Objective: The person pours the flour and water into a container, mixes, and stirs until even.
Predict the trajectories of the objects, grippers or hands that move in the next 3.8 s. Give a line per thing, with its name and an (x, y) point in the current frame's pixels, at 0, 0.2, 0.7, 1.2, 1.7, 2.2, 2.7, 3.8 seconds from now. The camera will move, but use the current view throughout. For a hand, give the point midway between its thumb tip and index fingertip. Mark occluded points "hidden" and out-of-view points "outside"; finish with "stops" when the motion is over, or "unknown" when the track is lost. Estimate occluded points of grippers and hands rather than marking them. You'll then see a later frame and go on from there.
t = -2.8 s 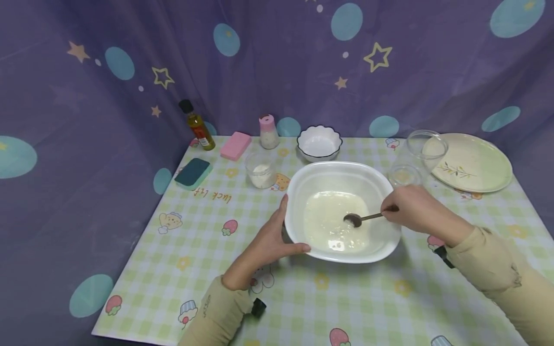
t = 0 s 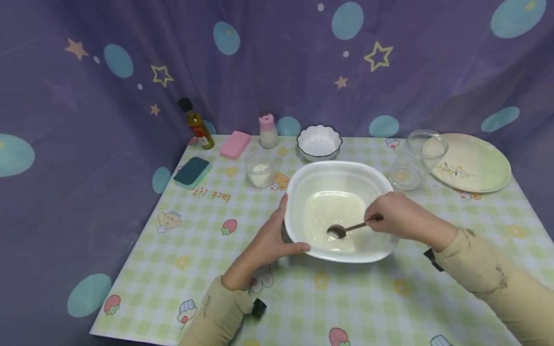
small brown wooden spoon: (353, 227) (343, 228) (330, 215) (336, 198) (361, 197) (375, 211) (365, 233) (340, 210)
right hand: (362, 226) (352, 227) (340, 215) (345, 201) (369, 199) (385, 211) (373, 229) (350, 211)

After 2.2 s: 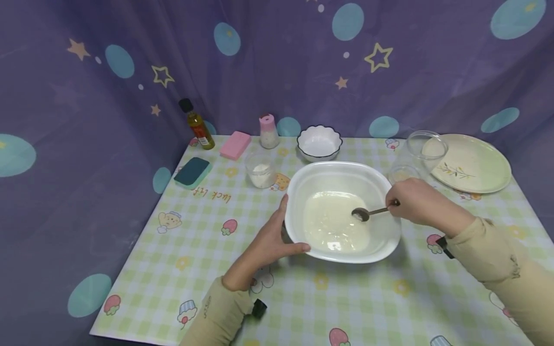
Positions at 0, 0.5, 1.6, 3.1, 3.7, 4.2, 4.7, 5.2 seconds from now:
small brown wooden spoon: (375, 211) (365, 234) (340, 210) (336, 227) (335, 203) (360, 195) (378, 211) (368, 233)
right hand: (385, 211) (374, 229) (350, 211) (347, 226) (344, 204) (368, 196) (387, 211) (377, 228)

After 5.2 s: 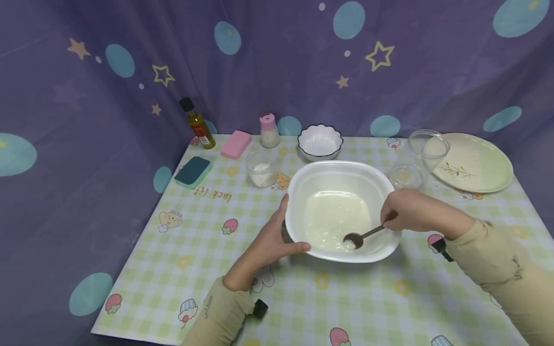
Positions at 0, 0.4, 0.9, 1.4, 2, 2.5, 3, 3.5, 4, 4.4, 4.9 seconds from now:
small brown wooden spoon: (369, 233) (346, 227) (356, 205) (374, 215) (360, 232) (339, 224) (341, 205) (363, 201) (372, 218) (356, 225) (334, 225)
right hand: (378, 227) (357, 224) (365, 206) (382, 215) (371, 229) (349, 224) (349, 206) (371, 203) (380, 218) (367, 226) (344, 226)

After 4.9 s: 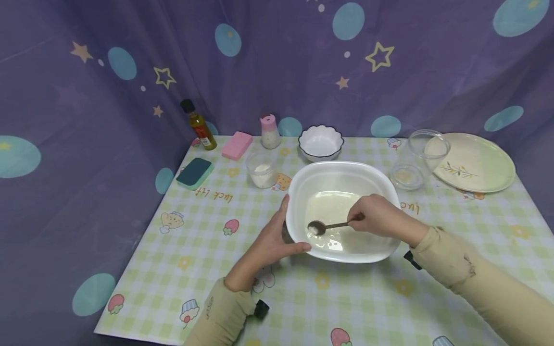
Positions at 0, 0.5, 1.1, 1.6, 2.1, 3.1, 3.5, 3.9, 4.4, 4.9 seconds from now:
small brown wooden spoon: (334, 225) (331, 213) (352, 196) (372, 205) (374, 228) (332, 220) (340, 210) (358, 208) (361, 221) (341, 218)
right hand: (345, 226) (340, 215) (360, 199) (381, 207) (382, 226) (343, 221) (348, 211) (367, 211) (370, 223) (352, 219)

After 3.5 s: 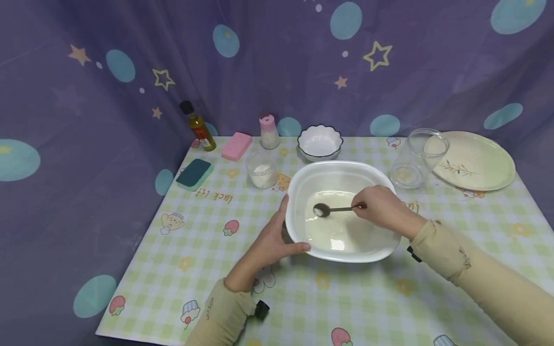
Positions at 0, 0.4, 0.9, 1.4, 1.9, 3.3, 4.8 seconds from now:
small brown wooden spoon: (339, 210) (357, 208) (360, 220) (340, 217) (333, 205) (368, 228) (336, 196)
right hand: (347, 211) (366, 211) (369, 222) (351, 218) (344, 207) (378, 225) (346, 197)

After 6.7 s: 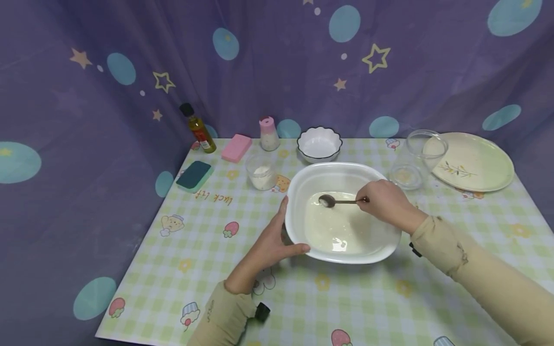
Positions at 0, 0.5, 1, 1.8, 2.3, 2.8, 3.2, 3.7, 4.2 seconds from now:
small brown wooden spoon: (343, 202) (370, 198) (367, 220) (331, 222) (339, 201) (366, 201) (377, 221) (353, 229) (334, 215)
right hand: (353, 204) (379, 202) (376, 219) (342, 221) (348, 203) (375, 204) (387, 220) (364, 228) (344, 217)

